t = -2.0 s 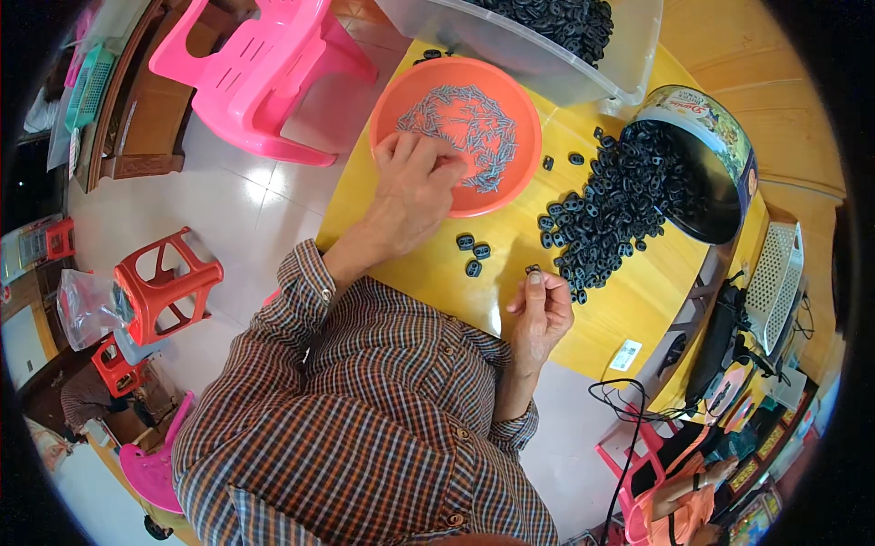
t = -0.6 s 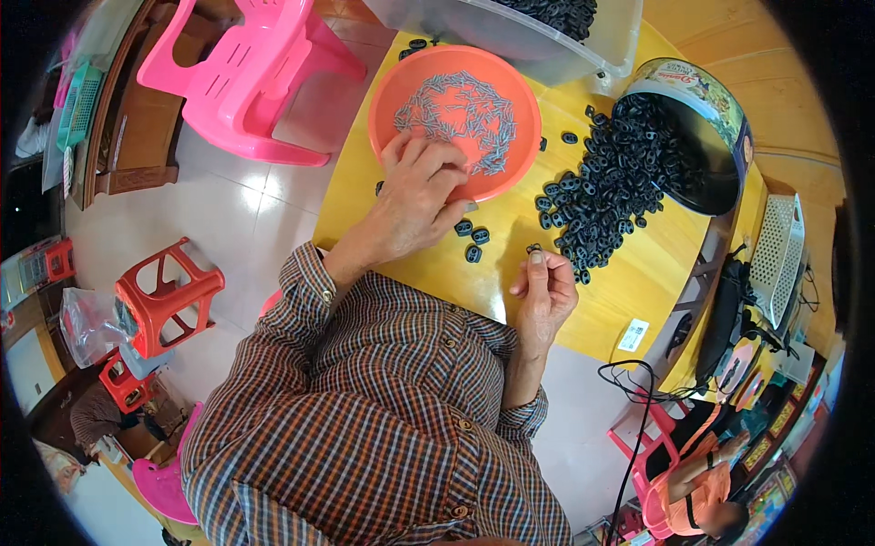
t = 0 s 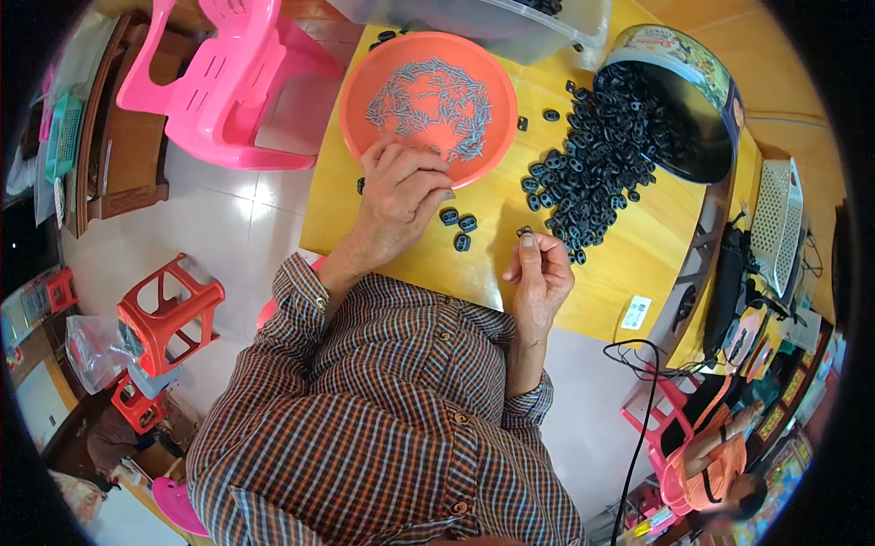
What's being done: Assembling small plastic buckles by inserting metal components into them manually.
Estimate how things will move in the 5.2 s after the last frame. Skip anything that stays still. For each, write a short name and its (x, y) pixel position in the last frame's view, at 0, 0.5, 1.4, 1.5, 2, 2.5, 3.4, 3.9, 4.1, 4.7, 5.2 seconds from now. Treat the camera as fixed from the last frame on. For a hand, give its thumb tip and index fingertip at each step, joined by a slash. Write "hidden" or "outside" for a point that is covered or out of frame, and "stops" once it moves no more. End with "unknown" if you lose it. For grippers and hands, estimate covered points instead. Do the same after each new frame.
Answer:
small black plastic buckle insert: (525, 232) (532, 238) (531, 245) (530, 245) (529, 244) (525, 246) (530, 241) (529, 242) (529, 242) (531, 240) (552, 241)
tiny silver metal springs: hidden (500, 222) (525, 242) (524, 242) (524, 242) (521, 244) (525, 236) (524, 238) (524, 239) (526, 239) hidden
left hand: (440, 191)/(442, 186) (489, 224)/(495, 212) (514, 240)/(527, 226) (514, 240)/(527, 226) (513, 240)/(525, 227) (512, 242)/(521, 232) (516, 234)/(520, 233) (514, 234)/(513, 236) (515, 235)/(514, 237) (517, 230)/(519, 233) (504, 205)/(506, 200)
right hand: (531, 238)/(525, 241) (540, 243)/(533, 244) (535, 252)/(531, 254) (536, 252)/(531, 254) (535, 252)/(529, 255) (528, 255)/(526, 261) (534, 252)/(529, 253) (531, 250)/(527, 256) (529, 251)/(525, 258) (535, 248)/(527, 254) (558, 245)/(549, 249)

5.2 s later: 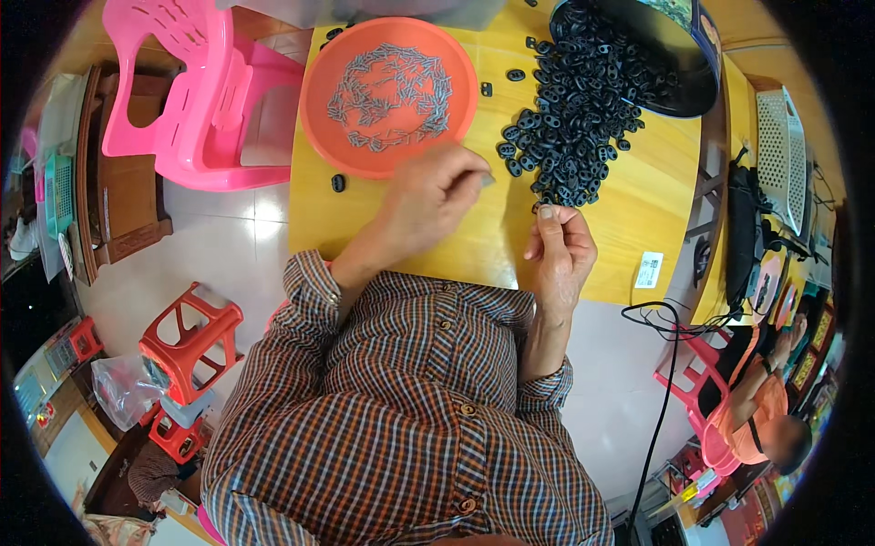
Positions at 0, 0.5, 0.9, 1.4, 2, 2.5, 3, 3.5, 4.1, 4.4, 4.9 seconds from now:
black oval plastic buckle shell: (514, 167) (517, 173) (527, 187) (531, 197) (529, 202) (524, 192) (523, 191) (526, 198) stops
left hand: (480, 176)/(481, 171) (506, 182)/(506, 170) (519, 196)/(525, 186) (522, 204)/(534, 188) (524, 206)/(535, 191) (520, 205)/(535, 178) (516, 205)/(532, 176) (515, 207)/(531, 182) (513, 213)/(529, 190) stops

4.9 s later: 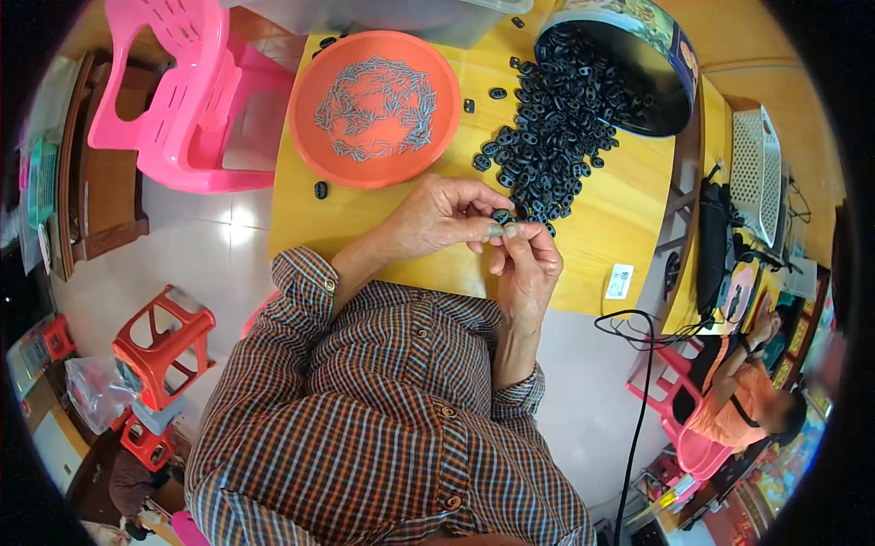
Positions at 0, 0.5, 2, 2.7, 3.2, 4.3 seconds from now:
black oval plastic buckle shell: (500, 216) (498, 220) (439, 211) hidden hidden hidden
left hand: (495, 225)/(510, 207) (489, 228)/(506, 213) (429, 221)/(446, 204) (415, 216)/(429, 200) (412, 217)/(425, 193) (485, 218)/(491, 206)
right hand: (515, 228)/(510, 232) (512, 230)/(506, 237) (532, 229)/(530, 227) (525, 231)/(531, 226) (515, 225)/(520, 215) (522, 229)/(524, 226)

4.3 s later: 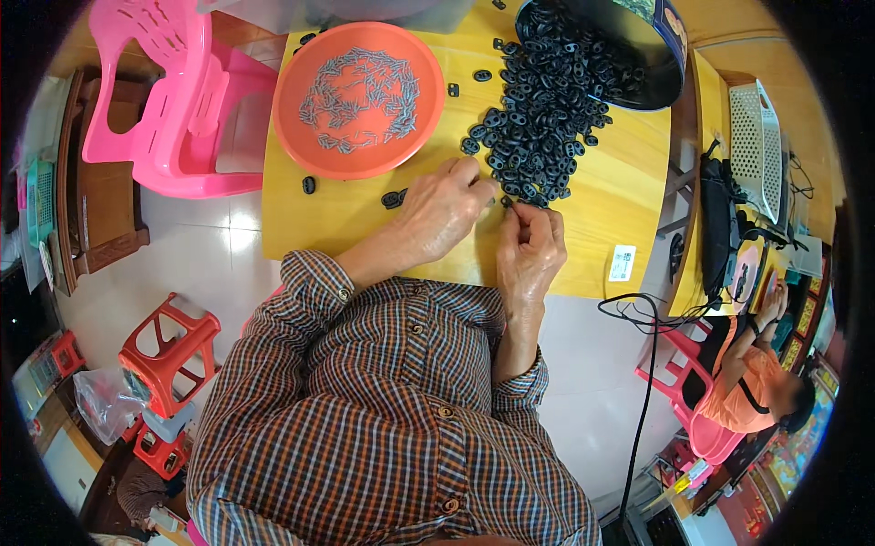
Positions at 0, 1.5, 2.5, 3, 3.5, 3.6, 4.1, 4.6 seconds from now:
small black plastic buckle insert: (507, 202) (493, 205) (486, 206) (488, 203) (491, 209) (492, 207) (484, 209) (477, 212)
left hand: (477, 203)/(482, 190) (313, 278)/(317, 280) (321, 205)/(317, 191) (317, 215)/(313, 199) (309, 224)/(303, 208) (312, 223)/(304, 207) (282, 178)/(277, 167) (350, 160)/(335, 140)
right hand: (517, 213)/(519, 210) (503, 214)/(500, 202) (493, 213)/(494, 198) (495, 211)/(495, 198) (497, 214)/(494, 204) (498, 213)/(495, 201) (489, 215)/(485, 210) (483, 218)/(480, 218)

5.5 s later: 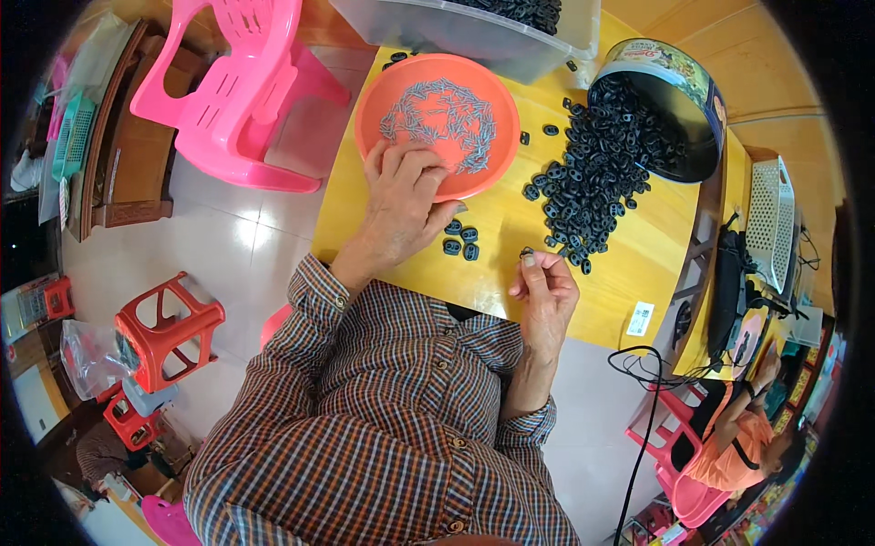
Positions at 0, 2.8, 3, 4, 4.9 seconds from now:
small black plastic buckle insert: (526, 253) (534, 250) (537, 254) (544, 239) (544, 245)
tiny silver metal springs: hidden hidden (513, 244) (536, 235) (537, 244)
left hand: (452, 209)/(448, 174) (456, 218)/(465, 212) (502, 246)/(509, 238) (526, 230)/(535, 221) (527, 241)/(536, 227)
right hand: (531, 258)/(527, 258) (541, 260)/(533, 260) (544, 259)/(535, 262) (551, 246)/(543, 244) (549, 252)/(545, 247)

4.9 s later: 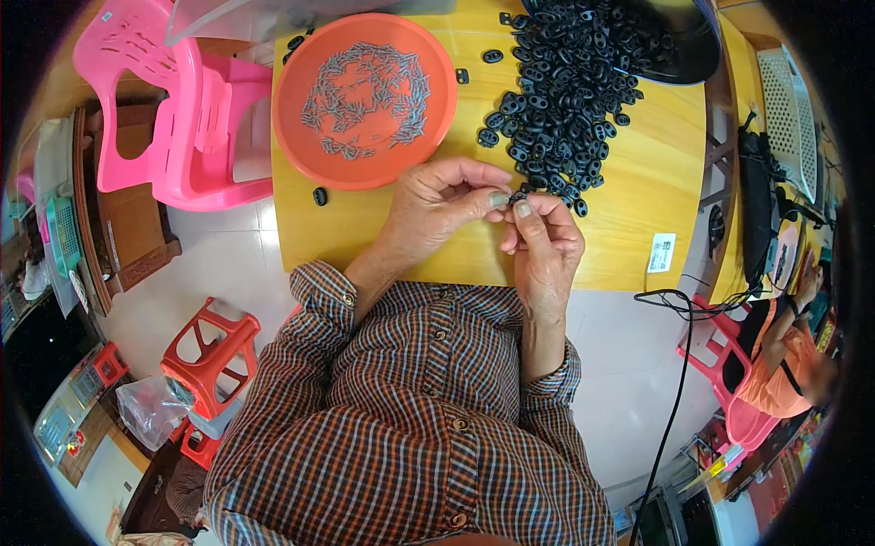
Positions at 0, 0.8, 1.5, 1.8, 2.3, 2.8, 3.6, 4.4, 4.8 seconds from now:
left hand: (496, 199)/(503, 179) (500, 205)/(507, 179) (508, 207)/(512, 188) (515, 213)/(521, 195) (504, 201)/(515, 192) (501, 199)/(513, 191) (498, 202)/(503, 196) (497, 197)/(505, 190) (496, 198)/(499, 199)

